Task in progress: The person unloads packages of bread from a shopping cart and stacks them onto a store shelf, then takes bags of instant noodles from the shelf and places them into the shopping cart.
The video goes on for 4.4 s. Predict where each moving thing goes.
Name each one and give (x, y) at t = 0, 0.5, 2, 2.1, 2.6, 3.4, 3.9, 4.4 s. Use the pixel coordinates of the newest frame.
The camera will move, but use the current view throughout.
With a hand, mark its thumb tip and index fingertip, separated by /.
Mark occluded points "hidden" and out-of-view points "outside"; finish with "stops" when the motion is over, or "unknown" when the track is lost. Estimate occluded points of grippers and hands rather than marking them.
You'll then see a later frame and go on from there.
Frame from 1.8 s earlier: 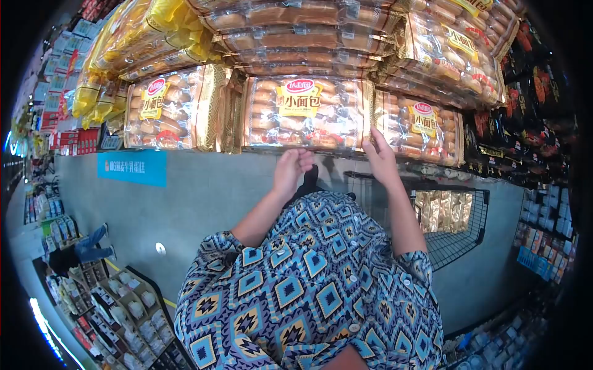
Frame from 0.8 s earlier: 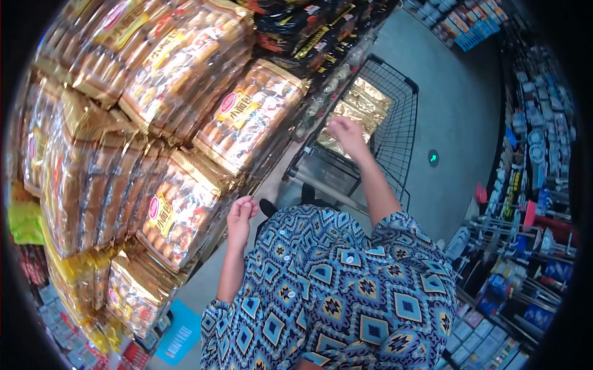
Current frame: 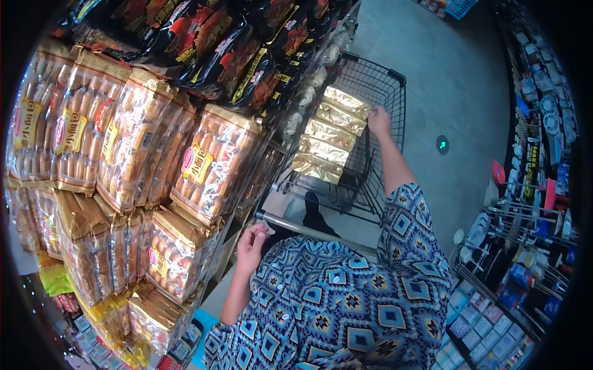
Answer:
gold-edged pack of bread rolls: (346, 101) (340, 100) (228, 230) (232, 224) (223, 186) (207, 169) stops
left hand: (262, 233)/(263, 225) (262, 235)/(262, 229) (231, 249)/(229, 218) (210, 264)/(216, 224) (187, 249)/(188, 235) (217, 246)/(192, 233) (228, 247)/(224, 237) (219, 238)/(213, 229)
right hand: (370, 112)/(373, 108) (353, 101)/(357, 96) (244, 286)/(242, 272) (259, 267)/(242, 246) (266, 122)/(260, 135) (236, 173)/(253, 144) (241, 155)/(260, 132) (244, 157)/(253, 139)

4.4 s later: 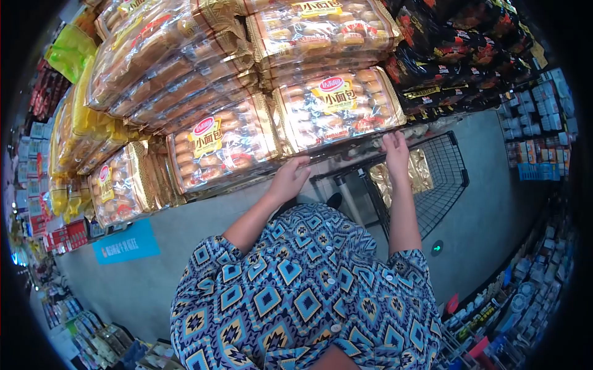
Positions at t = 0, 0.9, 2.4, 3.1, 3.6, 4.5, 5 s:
gold-edged pack of bread rolls: (422, 170) (422, 170) (487, 177) (479, 194) (427, 219) (296, 107) (230, 157)
left hand: (308, 170)/(306, 158) (333, 196)/(335, 189) (344, 190)/(347, 181) (335, 190)/(340, 180) (369, 208)/(378, 149) (298, 180)/(288, 136) (226, 182)/(241, 166)
right hand: (386, 136)/(393, 131) (412, 184)/(410, 184) (514, 196)/(508, 198) (523, 218)/(517, 216) (499, 236)/(491, 233) (462, 158)/(443, 129) (317, 153)/(317, 129)

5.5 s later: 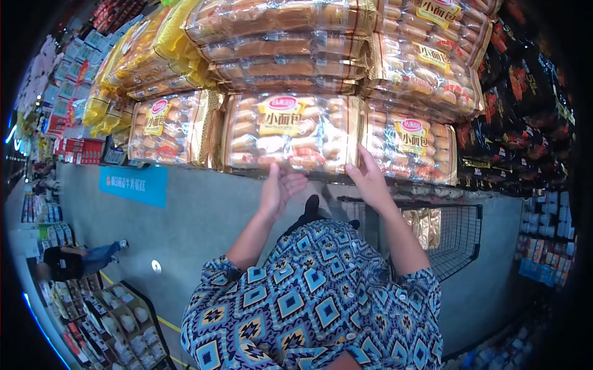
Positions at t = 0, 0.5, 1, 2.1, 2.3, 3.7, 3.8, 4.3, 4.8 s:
gold-edged pack of bread rolls: (435, 228) (435, 228) (435, 228) (432, 226) (440, 231) (457, 208) (455, 197) (438, 215) (424, 161)
left hand: (270, 164)/(294, 171) (246, 156)/(265, 163) (296, 173)/(307, 189) (374, 229)/(375, 228) (373, 227)/(373, 226) (456, 186)/(457, 185) (452, 174)/(454, 175) (418, 214)/(425, 205) (394, 171)/(404, 165)
right hand: (349, 165)/(356, 145) (350, 155)/(358, 143) (379, 161)/(386, 145) (435, 240)/(435, 241) (447, 244)/(445, 244) (514, 237)/(506, 220) (486, 250)/(484, 226) (456, 268)/(462, 240) (482, 223)/(483, 211)

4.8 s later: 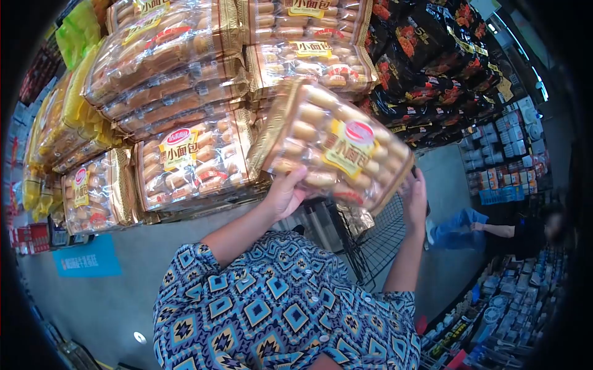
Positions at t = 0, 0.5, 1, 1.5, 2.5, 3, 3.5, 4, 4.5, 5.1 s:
gold-edged pack of bread rolls: (335, 148) (349, 147) (318, 137) stops
gold-edged pack of bread rolls: (364, 213) (364, 213) (364, 213) (364, 213) (364, 213) (364, 209) (363, 209) (407, 216) (425, 215) (417, 220)
left hand: (304, 169)/(315, 160) (319, 168)/(337, 173) (298, 161)/(315, 163) (310, 188)/(318, 190) (285, 207)/(291, 210) (319, 223)/(318, 224) (315, 219)/(315, 219) (314, 216)/(316, 214) (351, 197)/(352, 199) (355, 206)/(342, 179)
right hand: (418, 181)/(415, 170) (411, 163)/(418, 157) (375, 140)/(376, 136) (391, 149)/(390, 150) (334, 219)/(331, 220) (370, 219)/(370, 218) (369, 215)/(367, 216) (420, 217)/(417, 217) (477, 225)/(470, 221) (473, 223)/(460, 217)

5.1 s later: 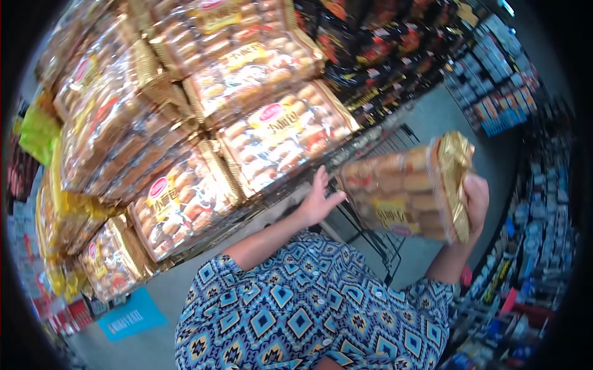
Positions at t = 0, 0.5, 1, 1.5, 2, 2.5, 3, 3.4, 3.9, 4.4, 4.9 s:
gold-edged pack of bread rolls: (406, 191) (386, 209) (322, 135) (346, 129) (285, 169) (183, 200) (179, 202) (176, 201) stops
left hand: (342, 193)/(323, 168) (361, 224)/(360, 186) (274, 136)/(292, 129) (298, 177)/(299, 148) (281, 219)/(281, 198) (171, 244)/(182, 226) (162, 248)/(186, 233) (158, 260)/(178, 248) (187, 244)/(210, 243) (282, 218)/(286, 216) (307, 226)/(309, 222)
right hand: (468, 178)/(452, 175) (427, 175)/(412, 180) (428, 183)/(402, 163) (424, 184)/(410, 164) (373, 176)/(368, 151) (213, 166)/(215, 146) (212, 173)/(219, 152) (214, 217)/(219, 160) (217, 205)/(222, 155) (378, 160)/(373, 160) (383, 214)/(384, 215)

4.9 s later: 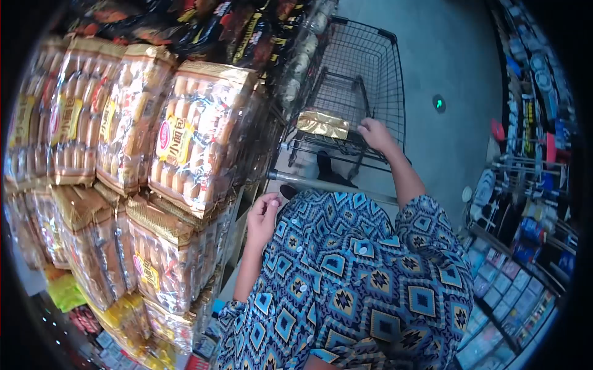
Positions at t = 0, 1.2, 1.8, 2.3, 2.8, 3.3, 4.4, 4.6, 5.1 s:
gold-edged pack of bread rolls: (323, 125) (374, 65) (279, 172) (225, 189) (226, 181) (178, 116) (181, 154) (180, 152) (176, 149)
left hand: (275, 202)/(277, 195) (261, 186)/(260, 174) (253, 199)/(220, 150) (204, 200)/(193, 172) (189, 192)/(187, 168) (164, 191)/(164, 168) (200, 203)/(218, 177) (193, 211)/(215, 186) (231, 218)/(241, 211)
right hand: (361, 128)/(364, 127) (396, 56)/(397, 61) (315, 111)/(336, 126) (219, 103)/(213, 87) (206, 60)/(204, 47) (321, 133)/(295, 92) (210, 119)/(202, 64) (225, 120)/(204, 66) (237, 155)/(234, 143)

